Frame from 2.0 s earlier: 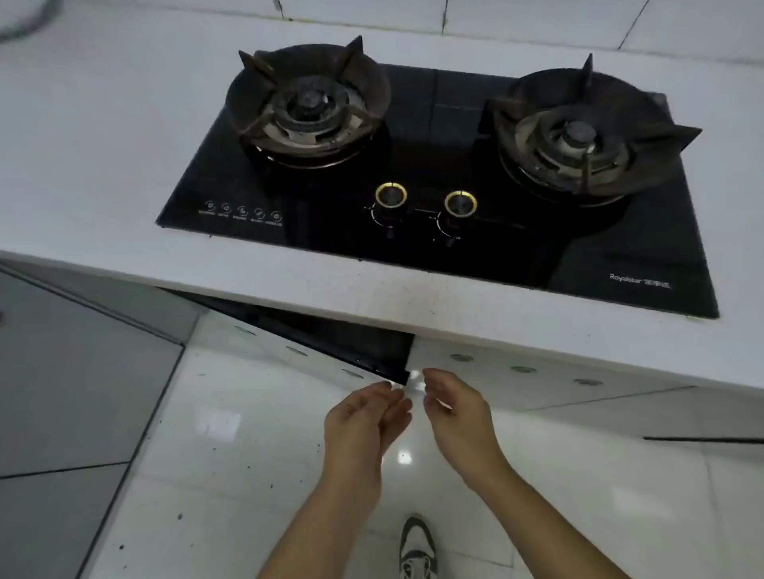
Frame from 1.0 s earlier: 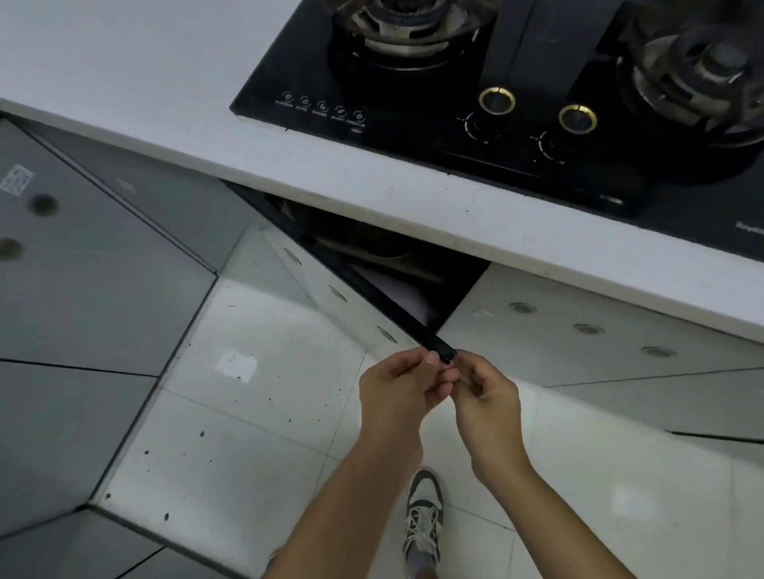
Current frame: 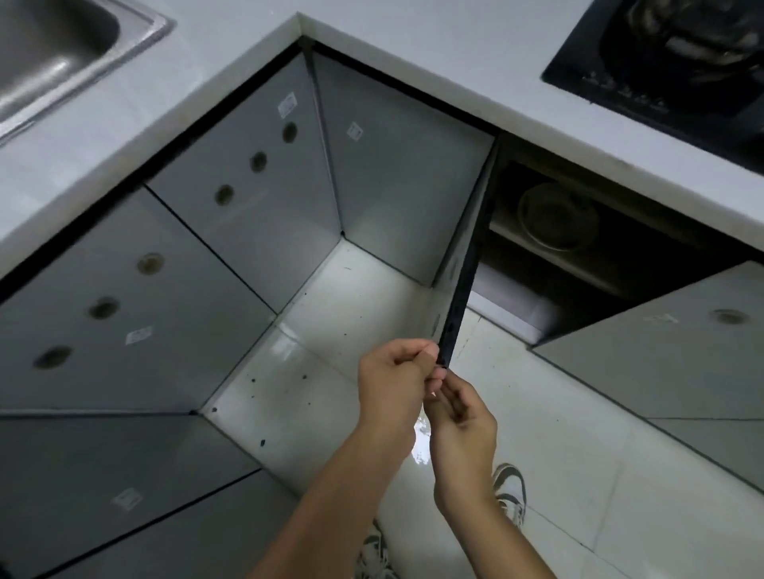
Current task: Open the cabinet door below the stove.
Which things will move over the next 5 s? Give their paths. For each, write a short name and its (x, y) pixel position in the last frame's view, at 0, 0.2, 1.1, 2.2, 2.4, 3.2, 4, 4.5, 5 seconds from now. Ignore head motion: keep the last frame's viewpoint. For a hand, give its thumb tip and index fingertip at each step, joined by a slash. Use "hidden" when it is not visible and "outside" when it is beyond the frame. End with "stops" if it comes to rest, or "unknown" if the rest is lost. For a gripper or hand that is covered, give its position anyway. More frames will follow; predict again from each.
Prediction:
gray cabinet door with three vents: (460, 269) (452, 254) (383, 280) stops
gray cabinet door with three vents: (674, 346) (674, 346) (674, 346) (674, 346) (674, 346) (738, 389) outside outside outside
left hand: (433, 351)/(437, 348) (383, 325)/(386, 322) (589, 270)/(583, 249) (712, 304)/(713, 281) (704, 280)/(722, 265) (729, 282)/(756, 270) (743, 363)/outside outside outside
right hand: (427, 394)/(432, 364) (381, 385)/(388, 342) (595, 344)/(591, 321) outside outside outside outside outside outside

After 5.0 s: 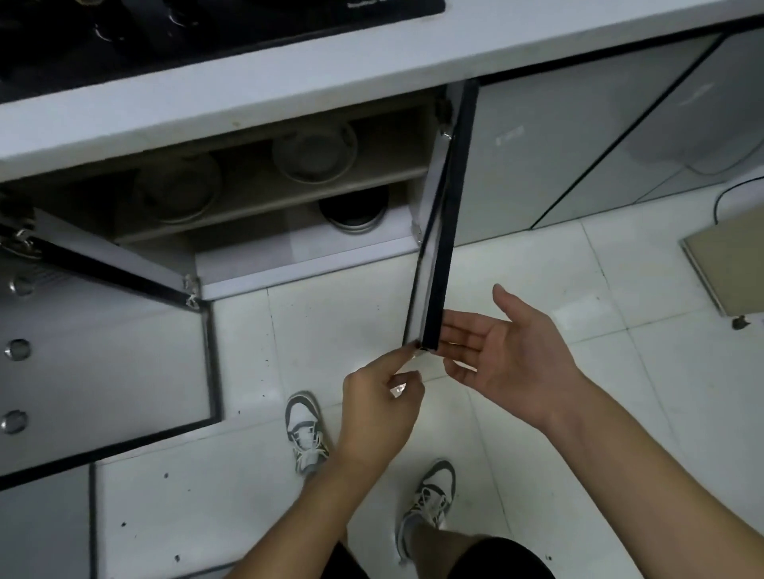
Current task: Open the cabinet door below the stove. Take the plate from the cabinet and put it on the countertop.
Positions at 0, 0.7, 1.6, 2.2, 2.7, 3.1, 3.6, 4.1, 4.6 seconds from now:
gray cabinet door with three vents: (439, 233) (495, 234) (498, 247) stops
left hand: (412, 376)/(419, 338) (574, 375)/(575, 331) (433, 329)/(424, 285) (204, 241)/(197, 173) (243, 201)/(226, 165) (289, 227)/(277, 205) (292, 205)/(283, 185) (271, 160)/(272, 162) (275, 166)/(274, 161)
right hand: (492, 288)/(439, 317) (665, 281)/(601, 309) (643, 261)/(630, 255) (386, 140)/(392, 110) (342, 147)/(339, 142) (362, 196)/(365, 188) (353, 179)/(358, 168) (355, 146)/(351, 153) (348, 150)/(346, 155)

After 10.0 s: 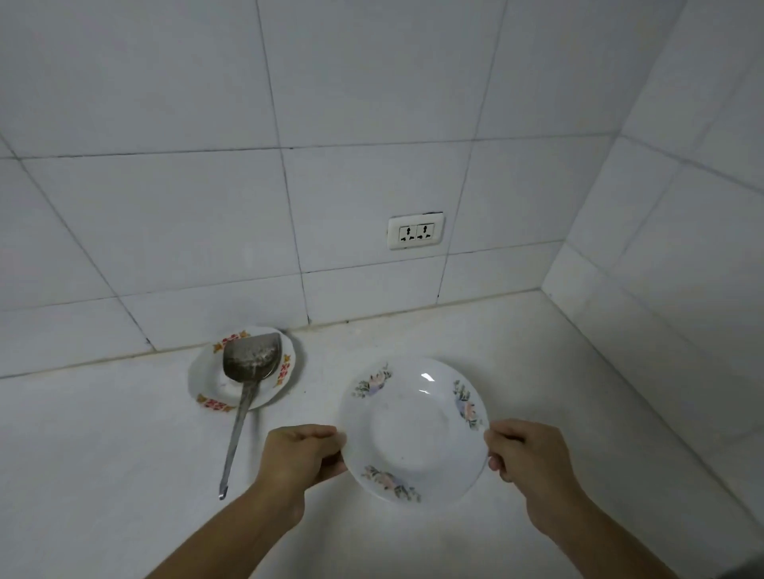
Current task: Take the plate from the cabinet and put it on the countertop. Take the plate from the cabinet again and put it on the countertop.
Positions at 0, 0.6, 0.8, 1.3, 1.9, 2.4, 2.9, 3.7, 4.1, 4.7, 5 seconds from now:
white plate with floral pattern: (412, 430) (392, 354) (391, 346) (391, 342) (390, 340) (390, 340) (390, 340) (390, 340) (390, 340) (390, 340) hidden
left hand: (343, 441)/(342, 439) (348, 365)/(349, 361) (348, 356)/(349, 351) (351, 354)/(351, 349) (348, 348)/(341, 342) (381, 347)/(366, 318) (386, 378)/(353, 325) outside outside unknown
right hand: (486, 439)/(478, 442) (439, 351)/(435, 349) (437, 344)/(432, 342) (436, 341)/(432, 336) (437, 336)/(436, 335) (430, 326)/(428, 309) (397, 366)/(383, 321) outside outside unknown

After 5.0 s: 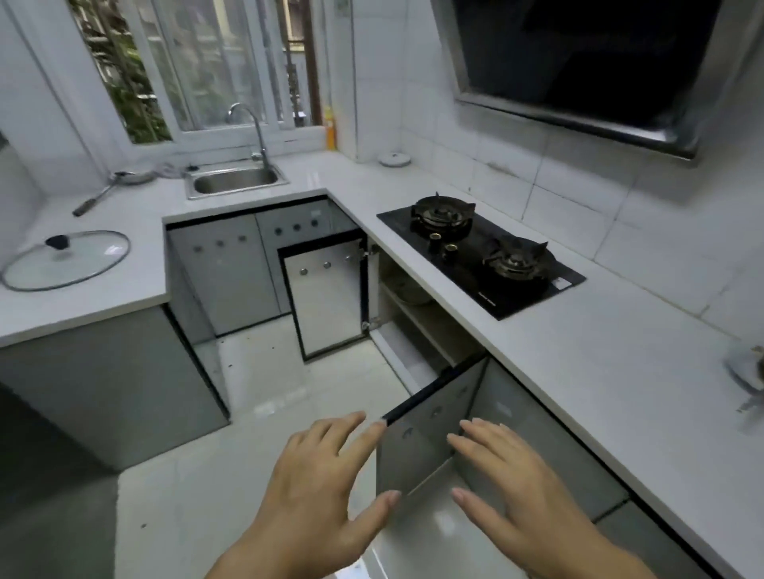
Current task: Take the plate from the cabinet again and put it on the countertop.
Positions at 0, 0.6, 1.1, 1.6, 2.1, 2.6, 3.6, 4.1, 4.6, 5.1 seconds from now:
white plate with floral pattern: (413, 290) (413, 290) (413, 290) (413, 290) (413, 290) (413, 290) (413, 290) (408, 291) (406, 292) (385, 294)
left hand: (396, 498)/(383, 429) (238, 411)/(237, 370) (224, 319)/(222, 304) (236, 256)/(244, 244) (321, 237)/(329, 229) (353, 262)/(358, 256) (389, 281)/(390, 283) (393, 283)/(395, 281) (390, 288)/(392, 284) (366, 289)/(367, 288)
right hand: (454, 489)/(448, 437) (296, 393)/(298, 359) (282, 316)/(281, 295) (274, 254)/(284, 242) (337, 237)/(347, 232) (362, 264)/(371, 261) (418, 300)/(421, 299) (422, 300)/(419, 301) (421, 301)/(417, 300) (403, 303)/(400, 301)

